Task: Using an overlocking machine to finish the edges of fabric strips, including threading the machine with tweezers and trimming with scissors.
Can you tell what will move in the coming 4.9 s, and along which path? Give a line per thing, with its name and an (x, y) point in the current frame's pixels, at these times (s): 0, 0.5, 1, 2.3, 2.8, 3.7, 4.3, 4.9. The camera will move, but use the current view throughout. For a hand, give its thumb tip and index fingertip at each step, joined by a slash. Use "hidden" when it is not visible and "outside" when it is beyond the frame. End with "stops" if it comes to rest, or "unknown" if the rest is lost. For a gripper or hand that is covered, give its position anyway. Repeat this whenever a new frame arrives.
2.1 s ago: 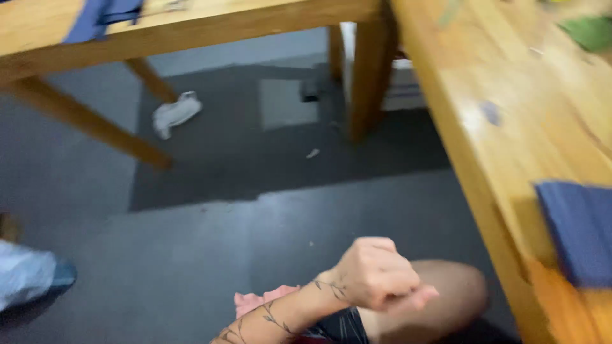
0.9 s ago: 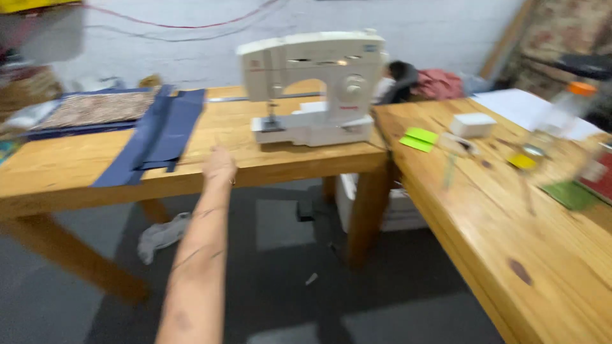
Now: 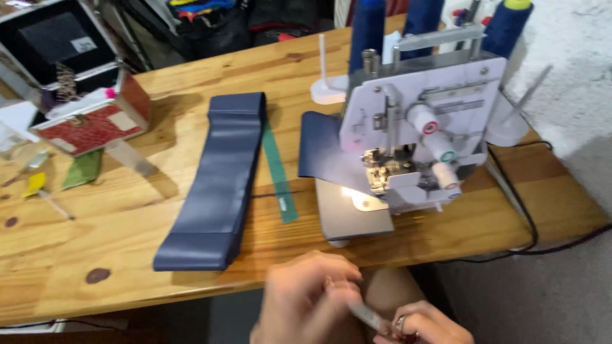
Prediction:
silver metal scissors: (373, 320) (461, 299) (476, 286) (532, 159) (529, 180) (436, 256) (441, 248) (442, 241)
left hand: (356, 291)/(357, 275) (382, 166)/(370, 183) (381, 163)/(375, 169) (376, 166)/(374, 165) (373, 169)/(374, 168) (366, 176)/(369, 181) stops
right hand: (371, 336)/outside (427, 310)/(446, 322) (440, 311)/(454, 311) (478, 162)/(502, 142) (487, 170)/(517, 164) (480, 306)/(474, 303) (459, 300)/(482, 310) (438, 273)/(477, 294)

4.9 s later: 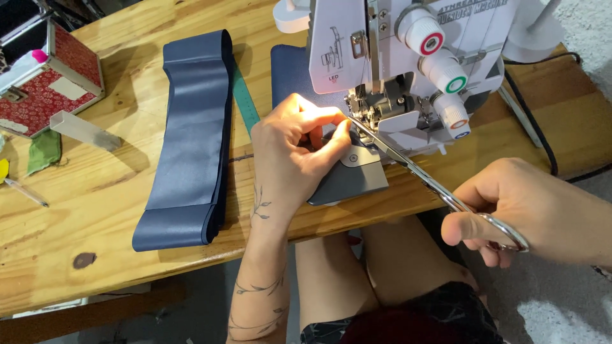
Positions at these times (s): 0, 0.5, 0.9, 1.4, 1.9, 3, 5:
silver metal scissors: (440, 190) (465, 216) (386, 314) (302, 310) (344, 296) (495, 148) (487, 145)
thin dark sewing thread: (348, 117) hidden hidden hidden (316, 163) (316, 163) hidden
left hand: (341, 125)/(349, 132) (323, 162)/(322, 162) (250, 271)/(249, 281) (229, 302)/(234, 303) (224, 293)/(226, 300) (293, 204)/(287, 182) unknown
right hand: (434, 227)/(478, 245) (491, 286)/(517, 273) outside/(428, 335) outside/(345, 324) outside/(384, 315) (500, 150)/(513, 136) unknown

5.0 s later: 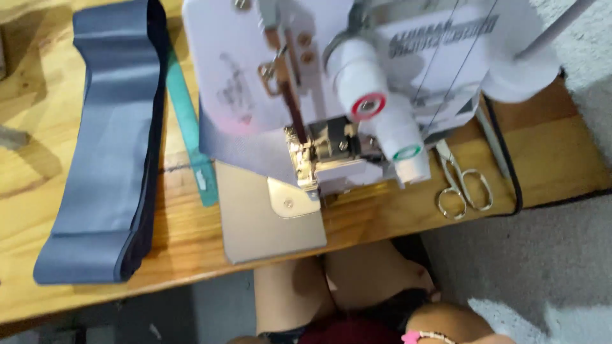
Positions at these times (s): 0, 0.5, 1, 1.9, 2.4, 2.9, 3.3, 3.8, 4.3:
bent-tip metal tweezers: (491, 141) (491, 141) (491, 141) (491, 161) (417, 315) (380, 315) (374, 314) (387, 313) (322, 228)
thin dark sewing thread: hidden hidden hidden (276, 228) (284, 256) (293, 283) (306, 271) hidden hidden

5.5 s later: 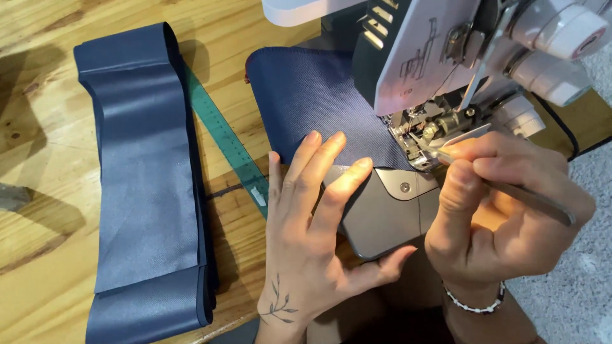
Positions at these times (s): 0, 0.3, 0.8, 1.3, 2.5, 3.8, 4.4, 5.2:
bent-tip metal tweezers: (502, 186) (497, 183) (502, 175) (503, 163) (490, 159) (481, 156) (478, 156) (525, 227)
thin dark sewing thread: (419, 203) (418, 203) (417, 201) (416, 202) (416, 204) (416, 204) (415, 204) (432, 205)
left hand: (415, 251)/(366, 168) (410, 257)/(368, 165) (402, 252)/(367, 167) (400, 252)/(365, 167) (410, 255)/(367, 167) (409, 252)/(367, 166) (409, 254)/(367, 168) (424, 301)/(367, 179)
right hand: (472, 162)/(494, 170) (465, 161)/(486, 164) (494, 158)/(481, 169) (485, 142)/(466, 144) (475, 142)/(469, 150) (477, 144)/(470, 147) (473, 142)/(466, 146) (586, 223)/(591, 254)

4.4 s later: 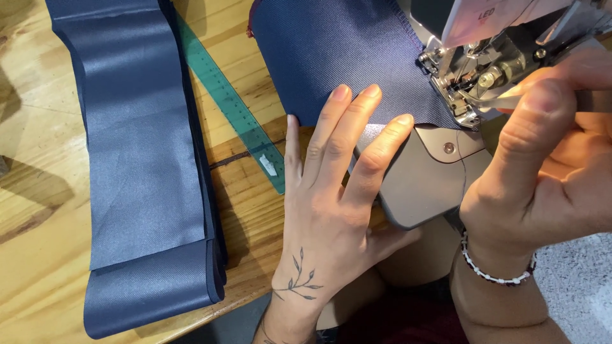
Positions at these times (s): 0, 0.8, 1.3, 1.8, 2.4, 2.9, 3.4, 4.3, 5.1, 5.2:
silver metal scissors: hidden (547, 114) (547, 114) (547, 114) (548, 165) (549, 225) (492, 223) (528, 212) (546, 87) (564, 93)
bent-tip metal tweezers: (555, 101) (582, 190) outside outside outside outside outside outside outside outside
thin dark sewing thread: (463, 164) (469, 169) (493, 199) (537, 254) (527, 259) (530, 293) (526, 292) (530, 300) (545, 259) (544, 258)
left hand: (438, 224)/(405, 123) (473, 272)/(409, 134) (592, 259)/(581, 239) (558, 267)/(540, 263) (544, 272)/(534, 264) (554, 318)/(542, 294) (541, 315)/(527, 283) (547, 315)/(532, 316) (544, 266)/(559, 259) (554, 270)/(557, 255)
right hand: (558, 81)/(532, 93) outside outside (568, 119)/(583, 113) unknown

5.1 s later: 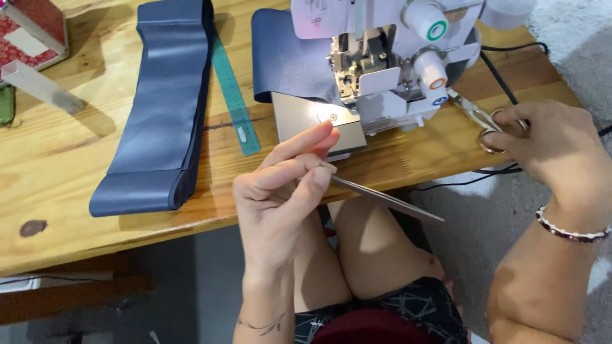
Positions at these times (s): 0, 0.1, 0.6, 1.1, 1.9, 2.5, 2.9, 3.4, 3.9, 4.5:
silver metal scissors: (483, 118) (482, 119) (470, 129) stops
bent-tip metal tweezers: (385, 198) (389, 193) (410, 182) (381, 215) (394, 189) (405, 194) (409, 111) (354, 75) (369, 80) (380, 86)
thin dark sewing thread: (323, 164) (320, 162) (322, 163) (321, 175) (339, 194) (345, 193) (332, 159) (317, 117) (330, 129) (341, 134)
left hand: (325, 170)/(331, 165) (325, 169)/(331, 164) (327, 172)/(332, 166) (305, 181)/(318, 169) (327, 186)/(338, 173) (331, 187)/(343, 167) (305, 157)/(289, 132) (250, 156)/(295, 129) (244, 152)/(297, 131) (247, 158)/(297, 134)
right hand: (489, 137)/(502, 125) (486, 135)/(498, 119) (416, 189)/(423, 179) (385, 218)/(413, 224) (401, 193)/(424, 191) (418, 190)/(435, 195) (425, 120)/(430, 126) (347, 73)/(377, 97) (363, 93)/(388, 116) (379, 97)/(400, 122)

